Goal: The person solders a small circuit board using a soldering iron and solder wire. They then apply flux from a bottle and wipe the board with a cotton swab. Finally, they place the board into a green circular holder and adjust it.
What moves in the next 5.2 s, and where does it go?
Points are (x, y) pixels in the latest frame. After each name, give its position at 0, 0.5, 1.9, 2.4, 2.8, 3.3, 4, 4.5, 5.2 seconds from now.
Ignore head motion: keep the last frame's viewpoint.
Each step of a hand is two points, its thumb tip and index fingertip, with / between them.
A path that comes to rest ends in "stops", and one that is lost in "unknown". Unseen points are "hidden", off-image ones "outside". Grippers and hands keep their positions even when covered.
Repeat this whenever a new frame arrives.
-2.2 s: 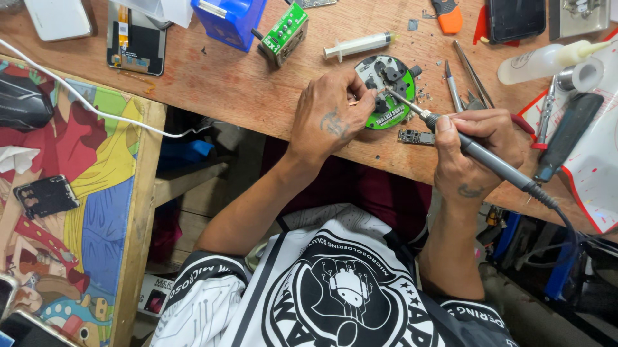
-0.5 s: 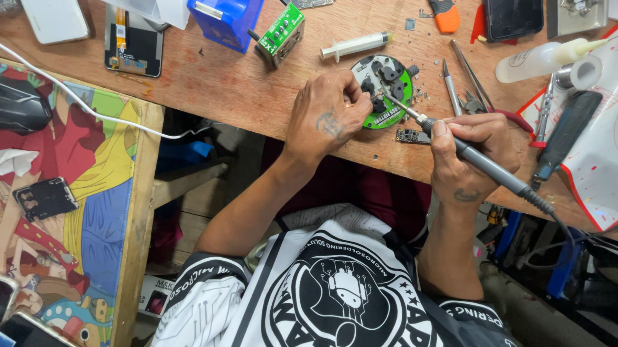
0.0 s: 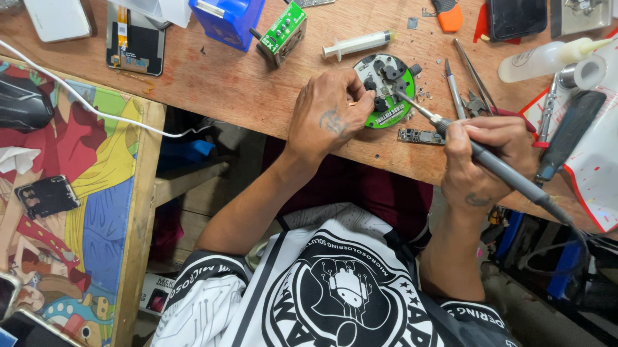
grey soldering iron: (492, 163) (480, 163) (476, 167) (476, 165) (476, 165) (475, 164) (477, 163) (475, 165) (472, 166)
right hand: (457, 123)/(469, 136) (444, 124)/(456, 137) (442, 127)/(456, 135) (442, 127)/(455, 140) stops

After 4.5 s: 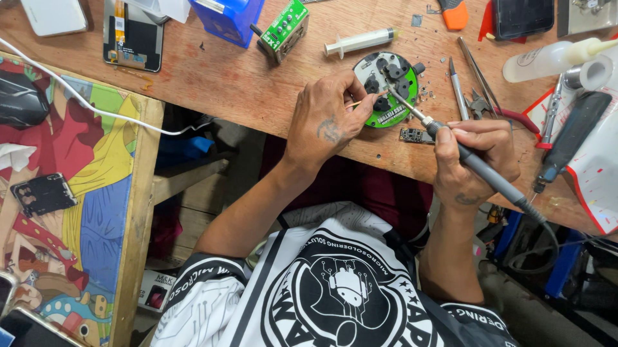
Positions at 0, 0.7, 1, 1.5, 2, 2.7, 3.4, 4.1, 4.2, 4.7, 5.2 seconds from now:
grey soldering iron: (477, 166) (475, 167) (472, 167) (483, 168) (482, 162) (493, 154) (492, 153) (493, 150) (494, 150) (498, 148) (499, 147)
right hand: (445, 129)/(458, 142) (444, 128)/(458, 142) (444, 129)/(457, 143) (452, 133)/(468, 141) (447, 126)/(461, 138) (452, 117)/(468, 128) (447, 115)/(464, 127) (449, 112)/(466, 125) (450, 111)/(466, 125) stops

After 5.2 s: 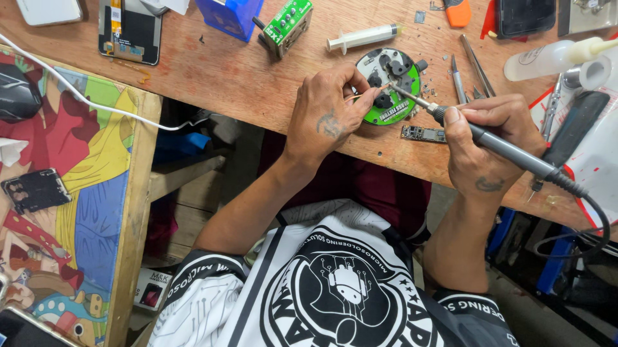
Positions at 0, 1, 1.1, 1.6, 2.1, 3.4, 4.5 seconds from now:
grey soldering iron: (498, 146) (496, 151) (498, 148) (497, 150) (499, 153) (489, 152) (492, 157)

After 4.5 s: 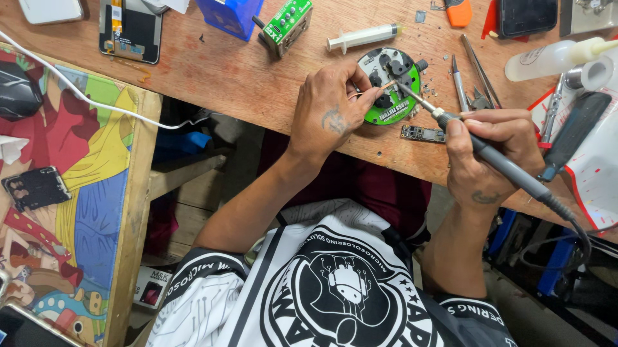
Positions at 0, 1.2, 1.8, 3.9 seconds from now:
grey soldering iron: (492, 157) (507, 153) (494, 156) hidden
blue spool of copper solder wick: (365, 93) (364, 92) (292, 76) (273, 96)
left hand: (380, 92)/(365, 92) (378, 91)/(363, 91) (315, 61)/(308, 63) (281, 81)/(271, 78)
right hand: (457, 118)/(477, 129) (478, 117)/(494, 127) (465, 135)/(496, 135) outside

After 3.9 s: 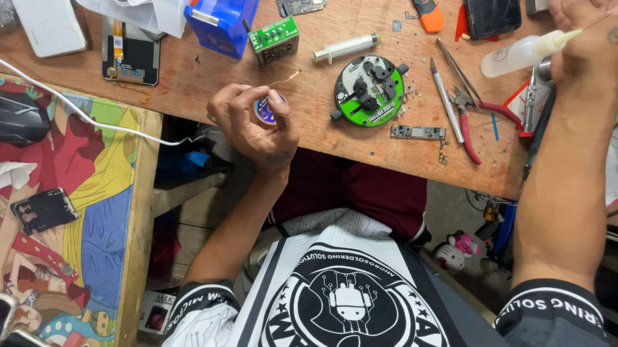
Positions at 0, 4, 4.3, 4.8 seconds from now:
blue spool of copper solder wick: (267, 109) (251, 94) stops
left hand: (273, 94)/(264, 91) (322, 121)/(319, 112) (321, 116)/(318, 109) (330, 110)/(328, 104)

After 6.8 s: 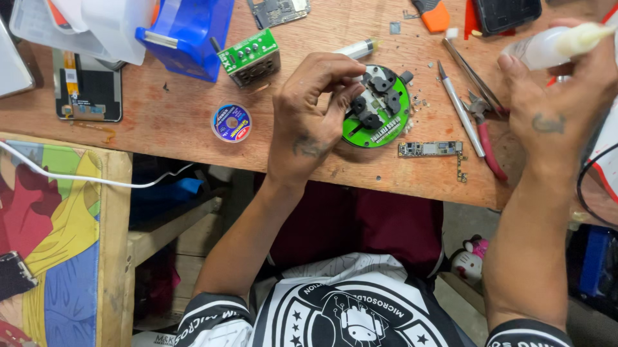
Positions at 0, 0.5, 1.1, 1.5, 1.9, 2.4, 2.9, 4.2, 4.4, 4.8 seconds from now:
translucent squeeze bottle: (548, 47) (474, 78) (519, 50) (543, 29) (536, 32) stops
small white cotton wad: (363, 77) (356, 71) (354, 71) (370, 88) (384, 100) (385, 102) (391, 102) (397, 93) stops
left hand: (361, 85)/(363, 71) (360, 75)/(356, 63) (358, 77)/(357, 62) (362, 94)/(369, 79) (377, 100)/(375, 84) (360, 88)/(358, 76) (358, 93)/(365, 76) stops
right hand: (506, 73)/(551, 35) (495, 98)/(472, 64) (499, 80)/(521, 48) (509, 55)/(550, 30) (421, 114)/(424, 98) (394, 113)/(393, 100) (394, 109)/(394, 101) (403, 97)/(406, 87) (399, 98)/(406, 92) (399, 93)/(405, 87)

